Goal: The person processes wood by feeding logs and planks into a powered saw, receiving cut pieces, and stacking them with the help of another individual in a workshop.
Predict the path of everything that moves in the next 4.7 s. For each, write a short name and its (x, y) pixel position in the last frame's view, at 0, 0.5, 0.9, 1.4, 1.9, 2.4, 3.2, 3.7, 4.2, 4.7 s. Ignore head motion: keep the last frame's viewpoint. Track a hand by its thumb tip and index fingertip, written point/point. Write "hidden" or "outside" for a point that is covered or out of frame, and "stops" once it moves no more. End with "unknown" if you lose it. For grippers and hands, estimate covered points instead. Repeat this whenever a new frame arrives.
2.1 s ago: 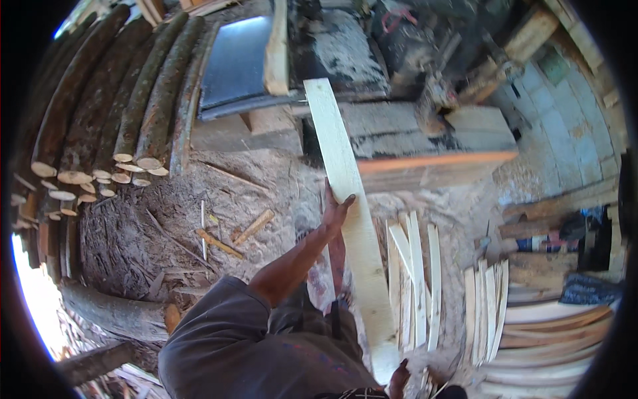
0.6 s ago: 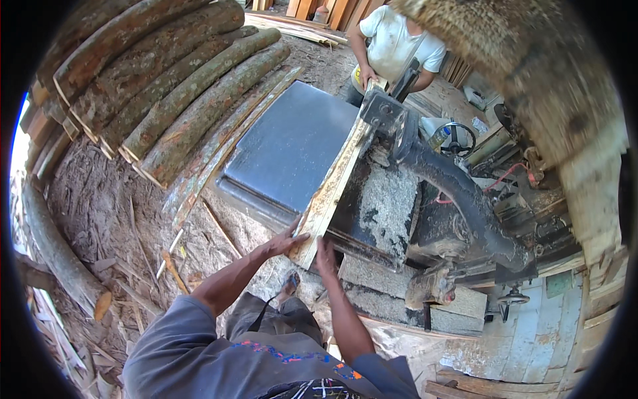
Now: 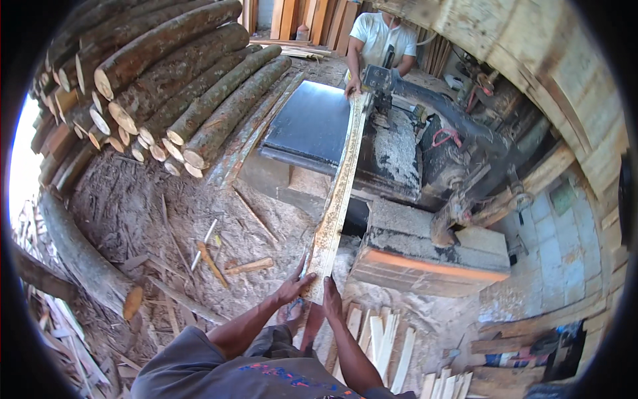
pale sawn plank: hidden (335, 255) (343, 285) (363, 335) (363, 335) (363, 335) (363, 335) (363, 335) (363, 335) hidden
pale sawn plank: hidden hidden hidden hidden hidden hidden hidden (341, 265) (354, 286) (373, 363)
bark-edged timber slab: (341, 190) (319, 264) (348, 142) (348, 142) (348, 142) (362, 115) (339, 196) (319, 275) (360, 147) hidden
left hand: (312, 275)/(302, 257) (290, 346)/(284, 326) (338, 244)/(324, 230) (280, 333)/(279, 326) (274, 239)/(271, 238) (345, 161)/(335, 159) (312, 278)/(305, 264) (296, 354)/(292, 335) (344, 233)/(334, 220) (275, 329)/(276, 327)
right hand: (327, 280)/(328, 273) (322, 372)/(317, 368) outside outside (343, 276)/(343, 278) (356, 164)/(356, 167) (320, 281)/(323, 271) (308, 380)/(330, 372) outside outside

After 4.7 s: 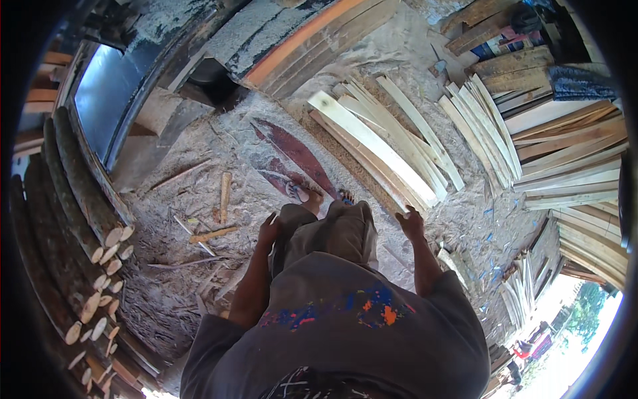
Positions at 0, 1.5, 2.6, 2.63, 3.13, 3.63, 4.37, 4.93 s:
bark-edged timber slab: hidden (114, 104) (129, 124) (120, 117) (113, 93) (104, 143) (154, 138) (231, 225)
thin bark-edged wood strip: hidden hidden hidden hidden (102, 41) (125, 52) (144, 87) (207, 153)
left hand: (277, 219)/(276, 214) (186, 127)/(197, 125) (146, 118)/(155, 120) (135, 109)/(143, 113) (130, 86)/(128, 99) (137, 140)/(132, 150) (179, 123)/(179, 127) (247, 191)/(240, 188)
right hand: (397, 215)/(409, 206) (209, 156)/(224, 149) (383, 222)/(387, 216) (373, 214)/(376, 209) (302, 129)/(309, 128) (121, 68)/(136, 55) (194, 136)/(207, 132) (284, 219)/(291, 208)

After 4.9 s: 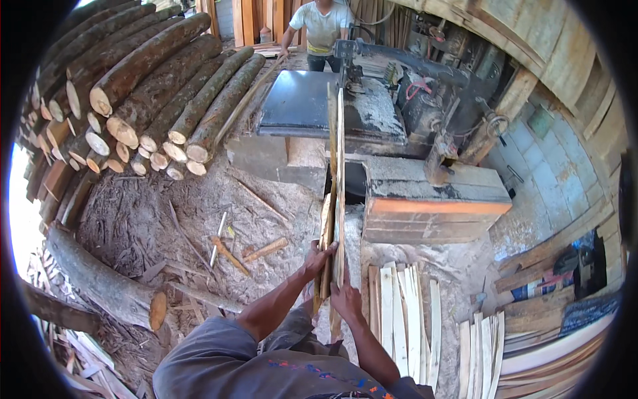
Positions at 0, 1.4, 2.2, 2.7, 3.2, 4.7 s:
thin bark-edged wood strip: (339, 204) (324, 146) (332, 125) (331, 157) (335, 216) hidden
narrow bark-edged board: (249, 95) (249, 95) (333, 81) (331, 106) (344, 187) hidden
left hand: (336, 246)/(323, 245) (321, 156)/(308, 159) (333, 121)/(332, 129) (338, 146)/(329, 154) (339, 207)/(338, 211) (230, 226)/(236, 227)
right hand: (336, 285)/(343, 285) (366, 228)/(368, 226) (335, 157)/(340, 167) (332, 210)/(339, 221) (337, 298)/(341, 303) (368, 354)/(362, 356)

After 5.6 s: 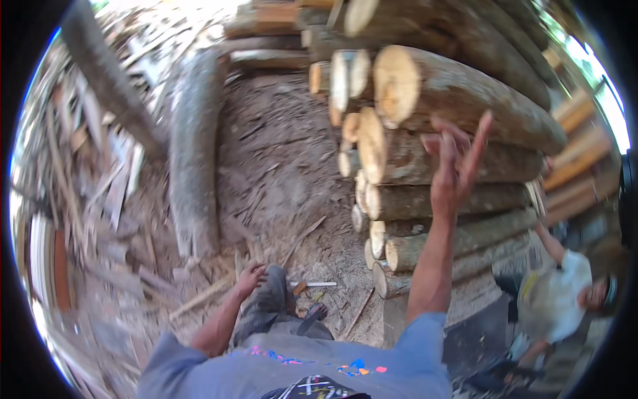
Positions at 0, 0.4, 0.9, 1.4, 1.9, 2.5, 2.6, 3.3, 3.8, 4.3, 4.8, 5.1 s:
greenish mottled log: (464, 237) (464, 237) (472, 253) (480, 252) (455, 352) (452, 378) stops
left hand: (262, 269)/(264, 267) (233, 159)/(236, 162) (320, 163)/(324, 168) (410, 243)/(401, 232) (387, 367)/(386, 361) (335, 380)/(328, 374) (334, 387)/(327, 380) (295, 392)/(291, 385) (303, 396)/(298, 389) (314, 392)/(310, 384) (296, 391)/(291, 384) outside/(381, 387)
right hand: (447, 138)/(473, 115) (409, 8)/outside (416, 244)/(427, 272) (403, 258)/(404, 264) (389, 397)/(394, 389) outside outside outside outside outside outside outside

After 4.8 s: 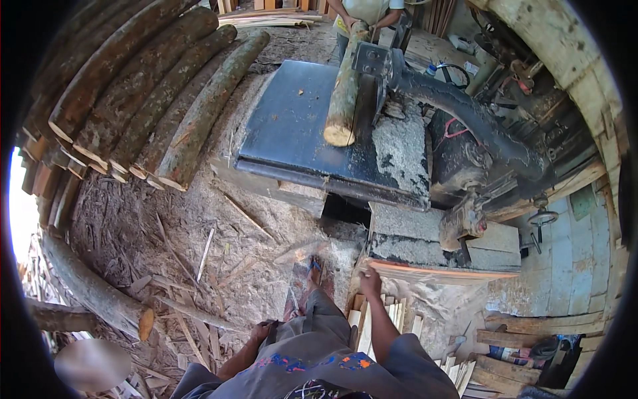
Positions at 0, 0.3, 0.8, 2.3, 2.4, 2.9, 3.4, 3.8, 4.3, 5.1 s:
greenish mottled log: (346, 85) (346, 85) (334, 139) (298, 331) (307, 279) (405, 174) (405, 174) (405, 174) (405, 174) (320, 167)
mottled bark slab: hidden hidden hidden (368, 302) (373, 294) (343, 302) outside hidden hidden hidden
left hand: (273, 323)/(269, 323) (294, 231)/(290, 230) (312, 235)/(299, 220) (271, 352)/(289, 343) (275, 311)/(293, 305) (327, 213)/(330, 216) outside (308, 348)/(307, 335) (266, 333)/(263, 331) (298, 270)/(283, 249)
right hand: (360, 270)/(368, 264) (354, 198)/(353, 199) (336, 225)/(317, 227) (357, 396)/(359, 398) (361, 398)/outside outside outside (329, 378)/(330, 376) (333, 308)/(334, 308) (326, 255)/(320, 257)

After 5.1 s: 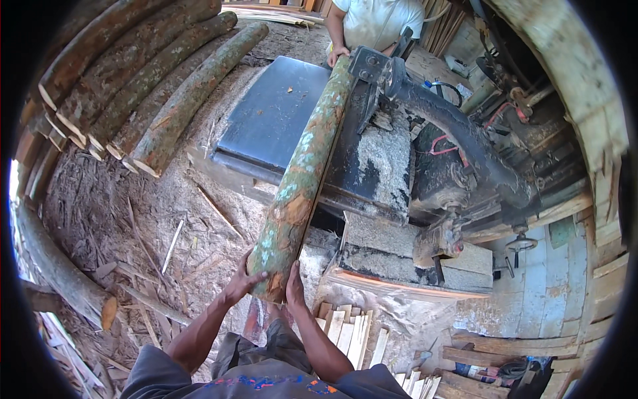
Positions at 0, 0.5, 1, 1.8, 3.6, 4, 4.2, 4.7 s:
greenish mottled log: (308, 168) (259, 344) (267, 326) (332, 150) (349, 148) (342, 219) (324, 294) outside
long thin wood slice: hidden hidden (329, 271) outside hidden hidden hidden hidden
left hand: (269, 274)/(254, 251) (242, 363)/(230, 333) (246, 364)/(229, 334) (281, 315)/(281, 303) (308, 196)/(303, 199) (295, 293)/(279, 277) (283, 339)/(271, 318) outside/(233, 386)
right hand: (299, 262)/(292, 262) (267, 346)/(274, 333) (311, 397)/(306, 391) unknown

